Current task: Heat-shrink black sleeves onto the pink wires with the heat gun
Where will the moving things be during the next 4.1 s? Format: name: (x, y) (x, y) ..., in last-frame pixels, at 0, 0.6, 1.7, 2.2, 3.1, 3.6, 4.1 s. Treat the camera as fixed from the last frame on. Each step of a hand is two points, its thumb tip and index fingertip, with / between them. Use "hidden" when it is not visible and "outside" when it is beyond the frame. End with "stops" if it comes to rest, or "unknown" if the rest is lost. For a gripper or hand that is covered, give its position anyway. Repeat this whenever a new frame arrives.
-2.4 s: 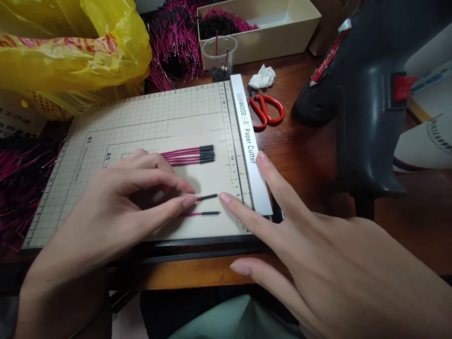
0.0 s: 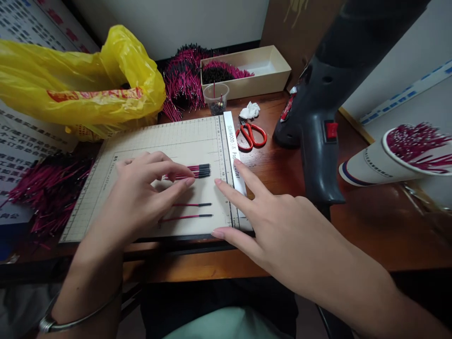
pink wire with black sleeve: (198, 177) (203, 189) (204, 189) (204, 189) (203, 196) stops
left hand: (192, 176)/(192, 182) (197, 186)/(197, 193) (199, 188)/(198, 198) (200, 187)/(198, 197) (198, 196)/(195, 200) stops
right hand: (213, 224)/(214, 179) (216, 222)/(212, 182) (222, 221)/(213, 189) (221, 221)/(213, 188) (219, 222)/(213, 185) (221, 230)/(213, 190) (220, 240)/(212, 197)

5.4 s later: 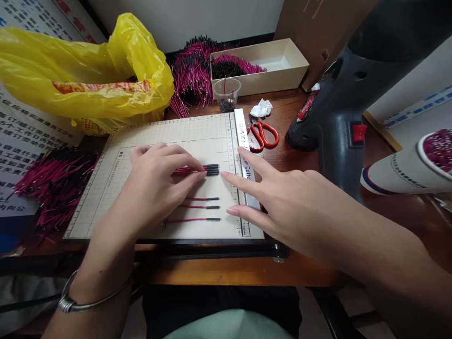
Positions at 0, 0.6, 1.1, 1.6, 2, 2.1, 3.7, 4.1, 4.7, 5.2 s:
pink wire with black sleeve: (208, 174) (208, 183) (209, 184) (210, 184) (210, 188) (209, 188) (208, 189) (208, 190) (191, 190) (191, 190)
left hand: (204, 170)/(201, 178) (204, 180)/(200, 188) (205, 182)/(200, 189) (206, 180)/(203, 188) (205, 186)/(202, 191) (204, 185)/(201, 191) (204, 188)/(200, 195) (203, 187)/(199, 194) unknown
right hand: (227, 204)/(222, 173) (233, 216)/(219, 178) (234, 216)/(218, 184) (232, 218)/(217, 185) (233, 221)/(217, 187) (233, 221)/(218, 188) (232, 231)/(222, 186) (231, 229)/(222, 186) (229, 225)/(220, 185) (232, 237)/(222, 185)

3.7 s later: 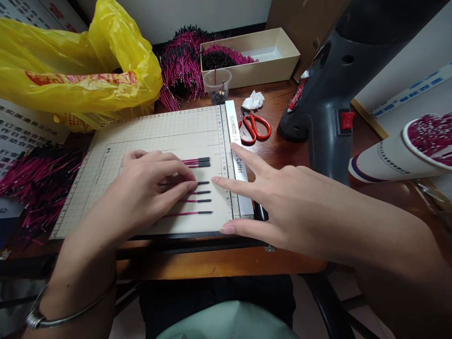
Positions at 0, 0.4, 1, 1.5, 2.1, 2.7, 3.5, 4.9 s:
pink wire with black sleeve: (199, 183) (199, 184) (182, 184) (182, 184) (199, 183) (199, 184) (191, 184) (191, 184)
right hand: (223, 223)/(213, 179) (222, 221)/(213, 180) (220, 217)/(212, 178) (224, 229)/(213, 178) (222, 229)/(214, 179) (219, 222)/(213, 175) (220, 210)/(210, 172) (215, 210)/(214, 166)

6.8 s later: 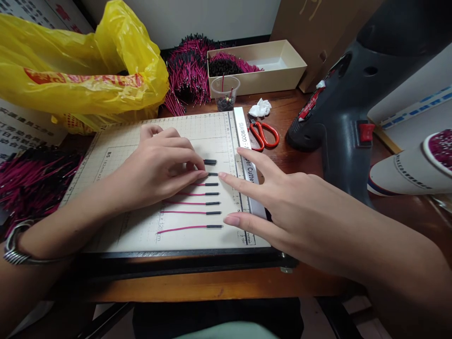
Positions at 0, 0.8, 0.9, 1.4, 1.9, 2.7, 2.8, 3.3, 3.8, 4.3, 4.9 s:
left hand: (206, 170)/(201, 177) (205, 168)/(201, 177) (205, 169)/(201, 176) (207, 169)/(202, 176) (204, 172)/(202, 178) (202, 175)/(196, 181) (202, 175)/(197, 181) (202, 175)/(196, 181) (202, 174)/(196, 181) (200, 158)/(196, 165) (203, 164)/(198, 171)
right hand: (227, 213)/(219, 174) (226, 219)/(220, 174) (227, 219)/(222, 174) (227, 219)/(220, 176) (227, 217)/(221, 175) (228, 221)/(220, 175) (228, 221)/(220, 175) (224, 223)/(219, 176) (225, 222)/(220, 174) (228, 199)/(219, 167) (233, 205)/(218, 170)

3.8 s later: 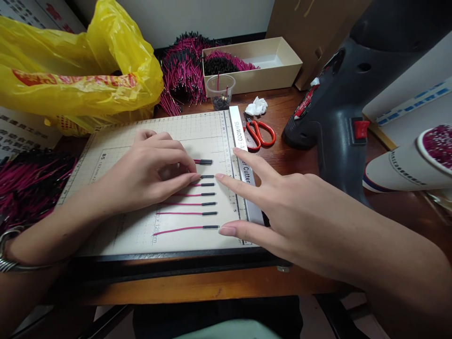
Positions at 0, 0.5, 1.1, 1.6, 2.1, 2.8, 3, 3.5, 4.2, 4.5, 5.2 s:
left hand: (198, 174)/(192, 181) (196, 158)/(192, 166) (198, 164)/(194, 171) (198, 165)/(195, 171) (199, 163)/(197, 171) (199, 162)/(199, 172) (199, 162)/(198, 172) (201, 163)/(197, 172) (199, 162)/(197, 171) (200, 154)/(196, 161) (203, 156)/(198, 164)
right hand: (220, 222)/(216, 174) (223, 199)/(214, 167) (228, 206)/(214, 170) (226, 206)/(215, 169) (225, 205)/(215, 168) (221, 210)/(214, 167) (222, 209)/(215, 168) (222, 207)/(215, 169) (223, 202)/(218, 164) (215, 198)/(212, 160) (214, 197)/(212, 159)

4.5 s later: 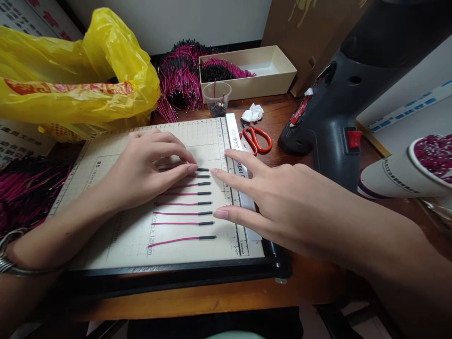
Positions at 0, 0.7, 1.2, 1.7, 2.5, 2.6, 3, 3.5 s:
black heat gun: (346, 96) (346, 96) (346, 96) (346, 96) (406, 20) (391, 37) (389, 33) (415, 5)
left hand: (196, 163)/(192, 169) (198, 164)/(194, 172) (200, 163)/(196, 171) (200, 165)/(192, 170) (182, 151)/(183, 162) (182, 149)/(183, 161) (179, 148)/(181, 161) (170, 135)/(174, 146)
right hand: (211, 208)/(209, 168) (210, 207)/(208, 166) (210, 207)/(210, 168) (210, 208)/(213, 170) (311, 176)/(343, 128) (313, 173)/(338, 130) (313, 165)/(336, 128) (436, 16)/(314, 72)

